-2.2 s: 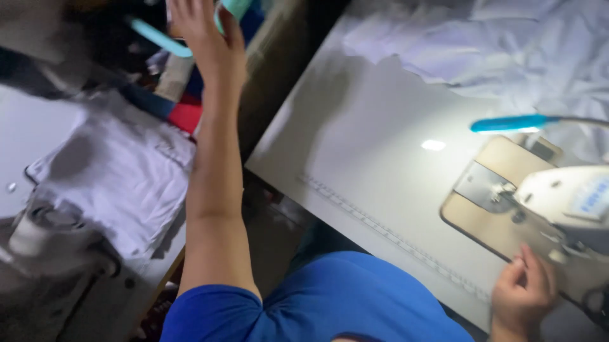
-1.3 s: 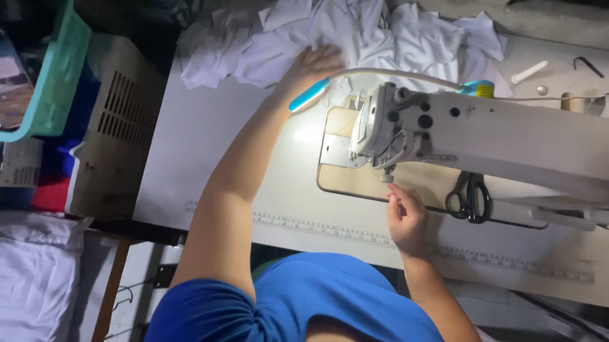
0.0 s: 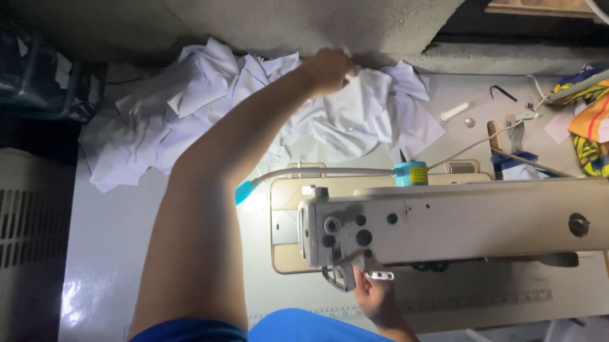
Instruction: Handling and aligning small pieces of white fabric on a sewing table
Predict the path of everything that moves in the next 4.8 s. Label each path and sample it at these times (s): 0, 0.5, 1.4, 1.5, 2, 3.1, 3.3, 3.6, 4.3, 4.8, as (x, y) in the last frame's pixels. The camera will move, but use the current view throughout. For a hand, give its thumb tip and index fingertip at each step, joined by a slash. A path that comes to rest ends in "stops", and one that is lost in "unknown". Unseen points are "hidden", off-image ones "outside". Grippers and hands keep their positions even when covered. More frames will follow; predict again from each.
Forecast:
long white fabric panel: (357, 109) (289, 176) outside outside (269, 330) (301, 329) (303, 325) (304, 326) (304, 330) outside
right hand: (358, 272)/(354, 267) (353, 268)/(344, 261) outside/(264, 339) outside (363, 295)/(363, 287) (350, 290)/(348, 283) (353, 289)/(350, 283) (351, 290)/(349, 282) (348, 301)/(347, 294) outside

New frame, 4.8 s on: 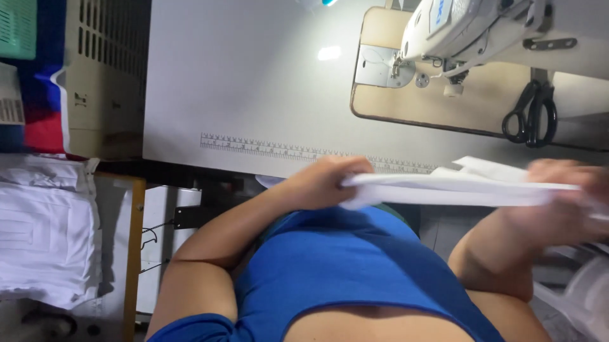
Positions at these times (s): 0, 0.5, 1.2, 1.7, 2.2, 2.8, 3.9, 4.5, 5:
long white fabric panel: (419, 190) (406, 148) (376, 139) (336, 126) (320, 95) (298, 128) (309, 118) stops
left hand: (353, 191)/(366, 184) (216, 120)/(217, 111) (238, 96)/(238, 90) (190, 51)/(184, 57) (147, 98)/(151, 106) (138, 132)/(156, 125) (230, 33)/outside outside outside
right hand: (568, 195)/(557, 192) outside/(608, 134) (486, 148)/(491, 134) unknown

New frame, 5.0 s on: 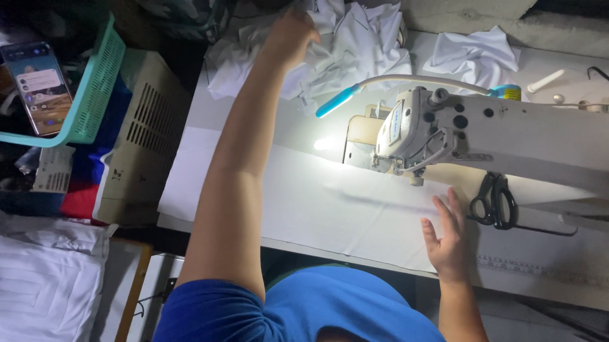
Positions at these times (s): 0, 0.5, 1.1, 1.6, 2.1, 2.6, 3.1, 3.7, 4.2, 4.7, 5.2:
long white fabric panel: (304, 199) (304, 199) (304, 199) (304, 199) (304, 199) (304, 199) (299, 189) (307, 195) (308, 212) (344, 196) (364, 203)
small tapered white fabric piece: (319, 19) (304, 21) (375, 246) (395, 204) (371, 189) (354, 193) (384, 229) (384, 229) (384, 229) hidden hidden
small tapered white fabric piece: (319, 19) (304, 21) (375, 246) (395, 204) (371, 189) (354, 193) (384, 229) (384, 229) (384, 229) hidden hidden
left hand: (311, 42)/(317, 40) (281, 28)/(279, 27) (394, 226)/(398, 220) (387, 193)/(394, 178) (351, 187)/(360, 175) (330, 191)/(334, 178) (152, 161)/(154, 175) (158, 162)/(154, 150) (302, 202)/(315, 178) (382, 236)/(401, 193) (334, 206)/(335, 178)
right hand: (423, 219)/(434, 197) (426, 220)/(436, 200) (380, 262)/(402, 221) (421, 221)/(435, 197) (396, 187)/(398, 171) (370, 189)/(373, 171) (400, 221)/(401, 204) (385, 194)/(382, 173) (414, 229)/(419, 211) (406, 216)/(420, 192) (435, 224)/(439, 199)

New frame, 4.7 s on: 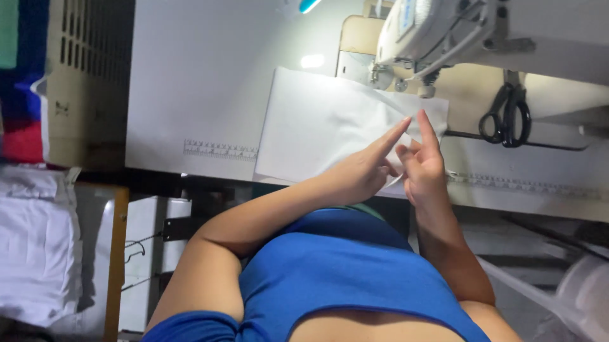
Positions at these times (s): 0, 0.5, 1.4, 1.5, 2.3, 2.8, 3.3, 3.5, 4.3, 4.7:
long white fabric panel: (338, 128) (360, 136) (360, 136) (360, 136) (360, 136) (362, 133) (364, 135) (360, 132) (364, 146) (356, 134)
left hand: (381, 170)/(405, 120) (327, 140)/(326, 107) (356, 175)/(361, 150) (369, 189)/(375, 171) (286, 89)/(289, 85) (286, 93)/(286, 93) (286, 92)/(288, 89) (282, 88)/(283, 83) (280, 128)/(282, 116) (293, 151)/(283, 117)
right hand: (407, 147)/(423, 119) (439, 154)/(446, 126) (459, 163)/(464, 151) (440, 170)/(448, 158) (433, 166)/(437, 158) (293, 118)/(282, 109) (287, 163)/(272, 153) (288, 162)/(271, 155) (300, 111)/(278, 103) (292, 107)/(273, 100)

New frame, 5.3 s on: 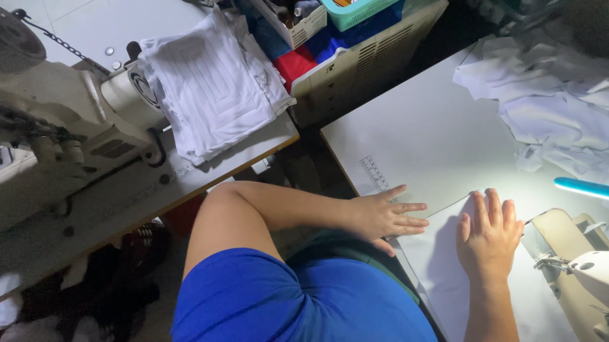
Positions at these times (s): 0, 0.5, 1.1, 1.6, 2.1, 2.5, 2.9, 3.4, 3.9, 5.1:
long white fabric panel: (481, 280) (481, 280) (475, 270) (474, 267) (491, 276) (447, 220) (437, 208) (439, 207) (431, 208) (431, 208)
small tapered white fabric piece: hidden hidden hidden hidden (500, 321) (496, 322) (501, 325) (515, 304) (475, 239) (478, 238)
small tapered white fabric piece: hidden hidden hidden hidden outside outside (581, 329) (589, 297) (473, 238) (534, 226)
left hand: (393, 255)/(423, 227) (438, 283)/(459, 277) outside outside (487, 236)/(488, 236) (394, 110)/(392, 112) (360, 99)/(359, 100) (388, 136)/(401, 124) (386, 161)/(397, 137) (448, 200)/(455, 196)
right hand: (465, 214)/(476, 192) (527, 259)/(542, 236) outside outside outside outside outside (534, 326)/(534, 321) (518, 264)/(520, 265) (505, 278)/(507, 278)

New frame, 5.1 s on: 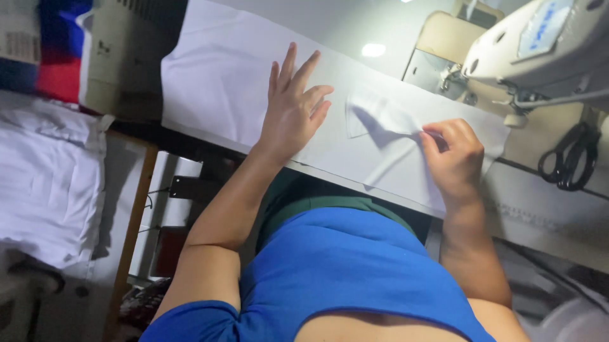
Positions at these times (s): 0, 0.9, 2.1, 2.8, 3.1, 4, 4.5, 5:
small tapered white fabric piece: (383, 114) (383, 114) (405, 114) (412, 132) (395, 148) (367, 112) stops
small tapered white fabric piece: (379, 116) (412, 99) (413, 70) stops
left hand: (329, 104)/(332, 95) (347, 90)/(347, 90) (297, 69)/(284, 30) (401, 125)/(420, 101) (357, 126)/(363, 116) (343, 108)/(331, 85) (342, 107)/(331, 83) (340, 97)/(329, 75)
right hand: (425, 133)/(426, 133) (428, 132)/(429, 128) (451, 133)/(455, 127) (422, 137)/(427, 133) (421, 150)/(426, 143) (405, 134)/(407, 131) (407, 131)/(408, 128) (407, 129)/(411, 123)

